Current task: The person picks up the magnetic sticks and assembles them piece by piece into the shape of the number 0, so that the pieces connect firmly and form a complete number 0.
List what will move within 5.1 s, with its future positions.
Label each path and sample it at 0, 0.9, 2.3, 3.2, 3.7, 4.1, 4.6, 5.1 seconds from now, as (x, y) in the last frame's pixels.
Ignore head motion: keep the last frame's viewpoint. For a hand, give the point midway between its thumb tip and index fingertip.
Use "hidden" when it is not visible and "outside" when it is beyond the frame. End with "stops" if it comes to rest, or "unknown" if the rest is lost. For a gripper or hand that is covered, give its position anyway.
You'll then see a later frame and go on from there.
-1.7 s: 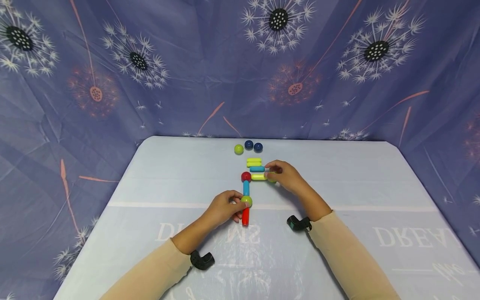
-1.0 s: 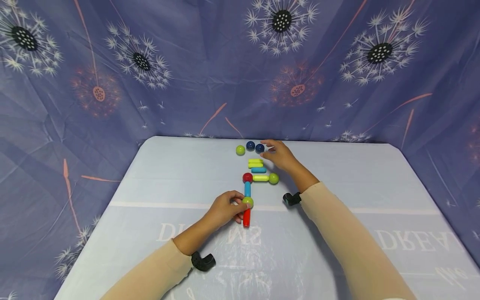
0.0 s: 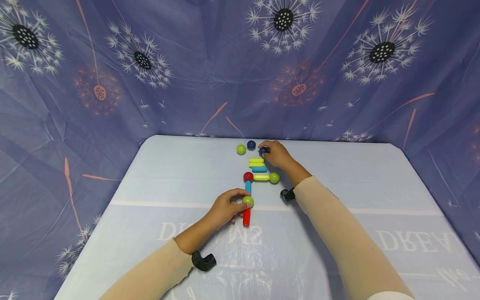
dark blue magnetic ball: (263, 152) (269, 168) (248, 233) (245, 231) stops
right hand: (261, 151) (267, 170) (246, 238) (247, 224) (260, 184) (265, 169) stops

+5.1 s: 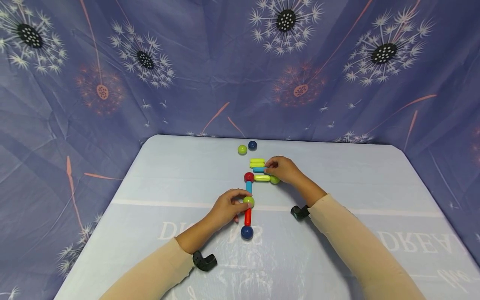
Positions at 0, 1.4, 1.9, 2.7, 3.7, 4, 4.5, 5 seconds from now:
light blue magnetic stick: (259, 170) (263, 200) (261, 221) (260, 226) stops
left hand: (252, 202) (249, 197) (248, 197) (249, 197) (252, 215) (249, 226) stops
right hand: (265, 170) (271, 203) (268, 224) (267, 229) (268, 229) (268, 230) (268, 225) (270, 183)

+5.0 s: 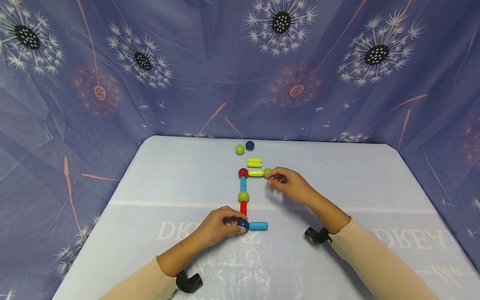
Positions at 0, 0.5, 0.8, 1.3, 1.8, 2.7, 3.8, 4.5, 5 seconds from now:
dark blue magnetic ball: (250, 145) (250, 145) (250, 145) (250, 145) (249, 146) (256, 146) (269, 168) (279, 205) (275, 223)
right hand: (267, 182) (263, 158) (257, 151) (249, 147) (247, 147) (253, 145) (266, 168) (279, 207) (275, 225)

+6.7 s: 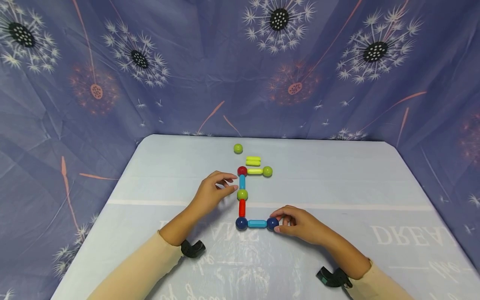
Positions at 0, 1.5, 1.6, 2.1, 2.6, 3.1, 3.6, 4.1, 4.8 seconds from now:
yellow-green magnetic stick: (253, 163) (253, 163) (253, 163) (254, 162) (254, 161) (248, 152) (251, 160) (263, 182) (335, 165)
left hand: (237, 184) (252, 163) (252, 162) (253, 163) (252, 162) (247, 155) (250, 163) (257, 178) (268, 179)

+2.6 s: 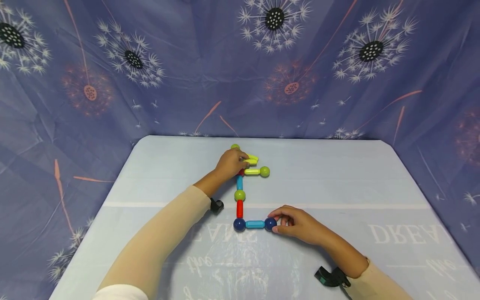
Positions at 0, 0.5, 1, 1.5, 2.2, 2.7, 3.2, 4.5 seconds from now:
yellow-green magnetic stick: (251, 162) (245, 153) (247, 161) (260, 183) (332, 166) stops
left hand: (249, 162) (244, 155) (247, 164) (254, 178) (265, 180) (278, 168) (263, 158) (252, 159)

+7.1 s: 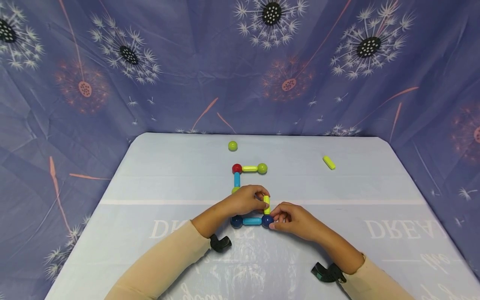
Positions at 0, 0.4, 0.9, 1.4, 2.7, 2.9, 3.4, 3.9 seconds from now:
left hand: (269, 204) (269, 203) (267, 189) (261, 171) (236, 146) stops

